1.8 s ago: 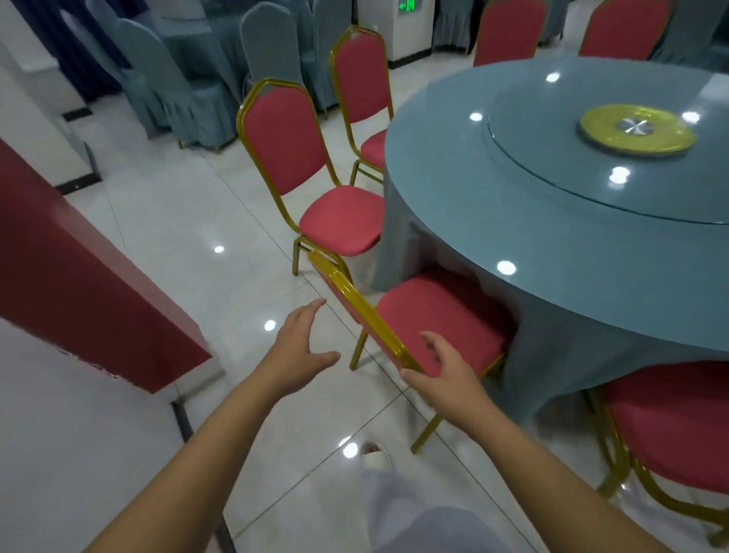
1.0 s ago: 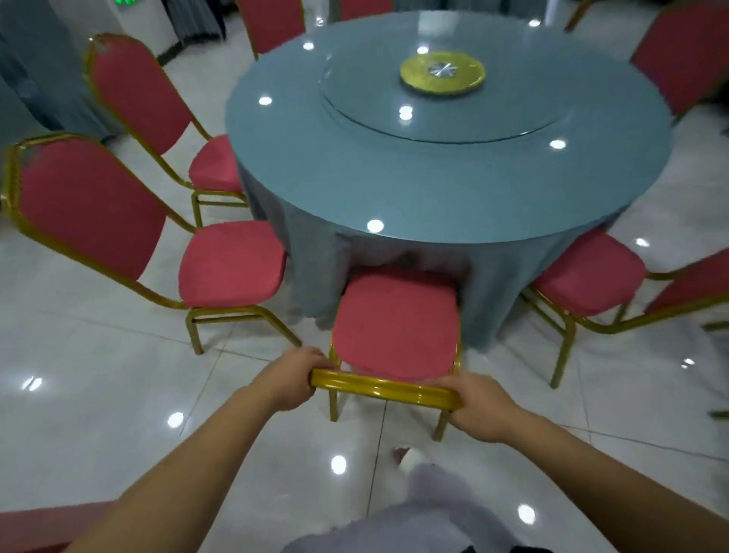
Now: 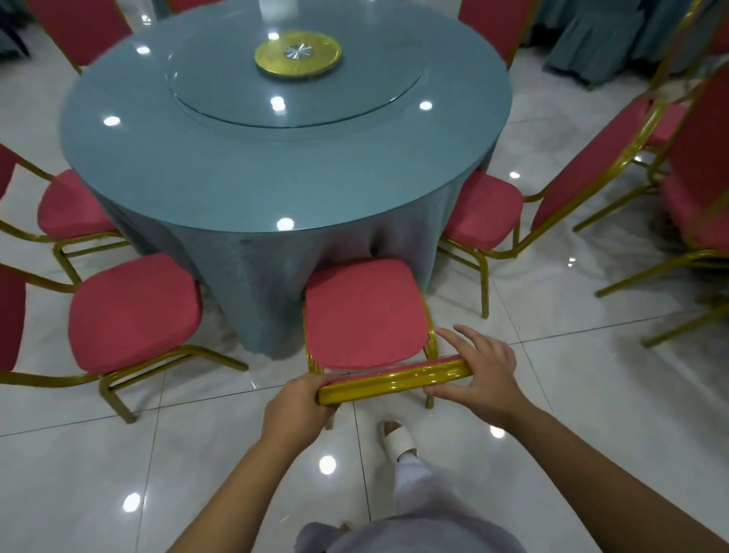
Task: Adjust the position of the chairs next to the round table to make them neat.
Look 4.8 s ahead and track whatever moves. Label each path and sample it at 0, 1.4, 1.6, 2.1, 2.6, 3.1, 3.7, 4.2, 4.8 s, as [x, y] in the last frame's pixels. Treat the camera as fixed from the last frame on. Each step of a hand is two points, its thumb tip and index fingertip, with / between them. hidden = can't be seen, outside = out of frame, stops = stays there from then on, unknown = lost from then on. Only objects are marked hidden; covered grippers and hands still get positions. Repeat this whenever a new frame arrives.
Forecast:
red chair with gold frame: [108, 319] [108, 319] [108, 319] [108, 319] [108, 319] [95, 312] [108, 364] [128, 342] [168, 292]
left hand: [342, 395]/[344, 378] [167, 366]/[152, 345] [5, 412]/outside outside outside outside outside outside outside
right hand: [428, 386]/[437, 329] [215, 319]/[212, 300] [73, 359]/[72, 337] outside outside outside outside outside outside

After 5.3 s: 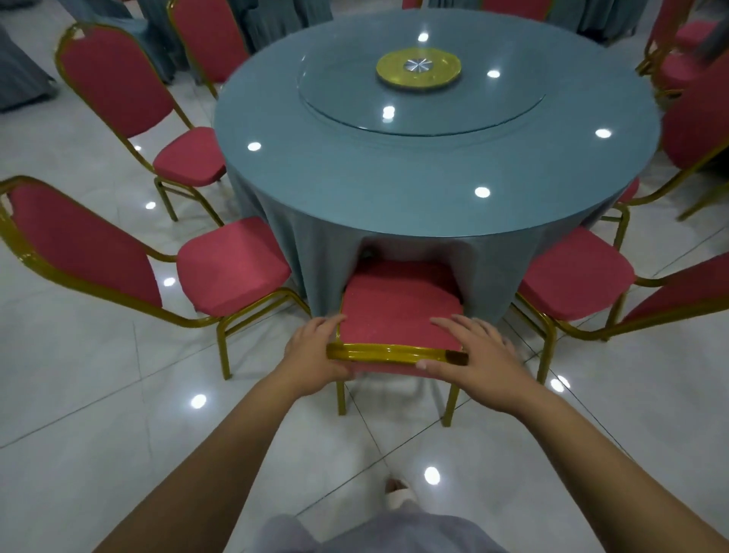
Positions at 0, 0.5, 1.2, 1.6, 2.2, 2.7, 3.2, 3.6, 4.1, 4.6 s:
red chair with gold frame: [399, 325] [321, 306] stops
red chair with gold frame: [191, 268] [191, 268] [191, 268] [187, 254] [193, 269] [187, 283] [226, 268] [250, 256] [256, 251] [256, 264]
left hand: [359, 373]/[344, 314] [110, 416]/[88, 367] outside outside [5, 222]/[29, 195] outside/[25, 217] [54, 219]/[76, 203] [92, 204]/[108, 191] [94, 203]/[113, 173] [40, 190]/[54, 156]
right hand: [422, 361]/[431, 314] [145, 377]/[163, 335] [18, 287]/[51, 256] outside/[7, 209] outside/[1, 234] outside [10, 234]/[53, 216] [61, 227]/[99, 196] [73, 226]/[107, 193] outside/[35, 151]

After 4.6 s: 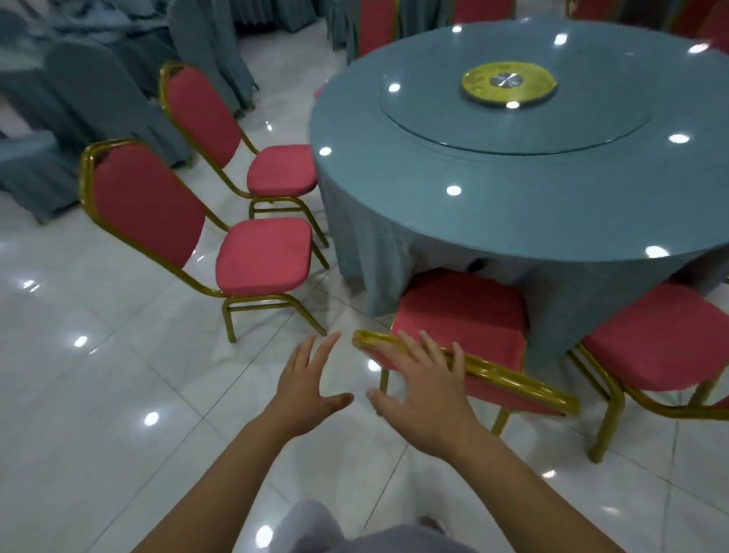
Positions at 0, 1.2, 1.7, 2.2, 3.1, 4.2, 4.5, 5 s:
red chair with gold frame: [216, 242] [216, 242] [223, 233] [229, 235] [270, 253] [301, 226] stops
left hand: [355, 390]/[335, 330] [66, 262]/[47, 232] [63, 203]/[54, 176] [114, 165]/[123, 134] [152, 192]/[162, 173] [148, 181]/[159, 145] [128, 153]/[134, 124] [104, 117]/[109, 97]
right hand: [369, 386]/[376, 336] [104, 233]/[128, 215] [71, 192]/[113, 174] [87, 203]/[117, 182] [139, 220]/[176, 218] [158, 170]/[183, 156] [127, 144]/[148, 132] [103, 112]/[127, 101]

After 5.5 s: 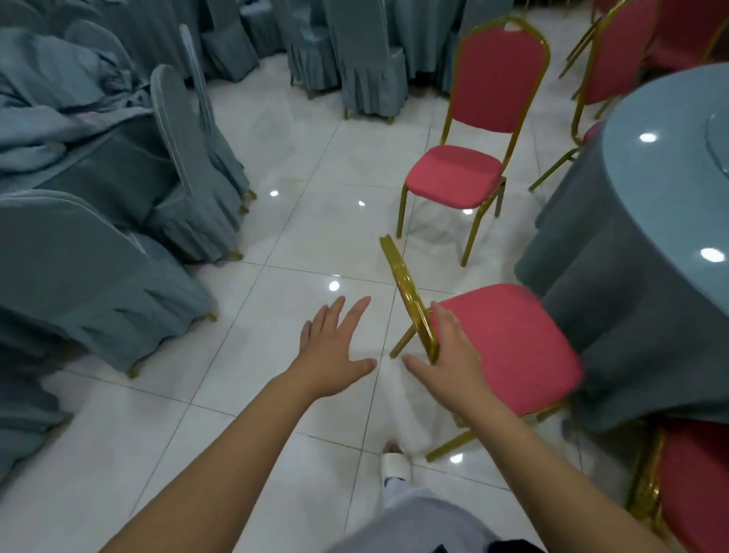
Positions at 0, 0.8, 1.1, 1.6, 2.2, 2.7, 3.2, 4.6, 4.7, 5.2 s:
red chair with gold frame: [484, 342] [476, 342] [476, 338] [516, 321] [560, 305] [537, 301] stops
left hand: [376, 357]/[363, 294] [388, 283]/[421, 243] [394, 277]/[424, 251] [449, 248]/[478, 232] [501, 223]/[536, 210] [449, 185]/[468, 159] [383, 110]/[394, 90] [442, 29]/[456, 18] [453, 24]/[469, 14] [502, 14]/[524, 1]
right hand: [401, 353]/[432, 299] [396, 318]/[454, 296] [405, 318]/[458, 309] [470, 296]/[516, 283] [525, 268]/[574, 253] [477, 178]/[504, 163] [412, 98]/[432, 95] [470, 19]/[495, 20] [474, 20]/[498, 23] [479, 16]/[495, 21]

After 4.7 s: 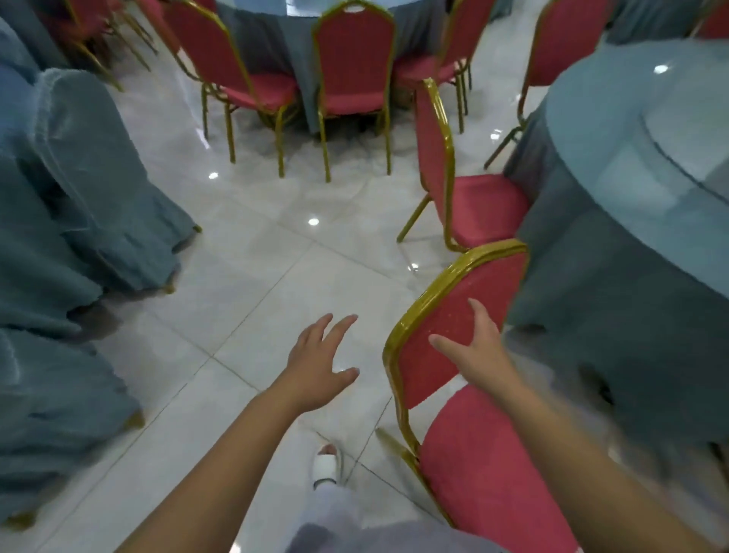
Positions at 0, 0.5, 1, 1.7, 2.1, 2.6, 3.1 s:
red chair with gold frame: [478, 399] [478, 399] [484, 413] [481, 413] [512, 378] [536, 368] [571, 339]
left hand: [357, 365]/[352, 312] [435, 268]/[476, 229] [466, 270]/[516, 260] [473, 263]/[491, 260] [450, 281]/[455, 270] [484, 337]/[523, 321] [534, 293]/[574, 280]
right hand: [429, 335]/[470, 295] [463, 333]/[512, 317] [397, 312]/[455, 311] [387, 330]/[436, 309] [479, 416]/[497, 391] [552, 390]/[620, 386] [627, 331]/[666, 333]

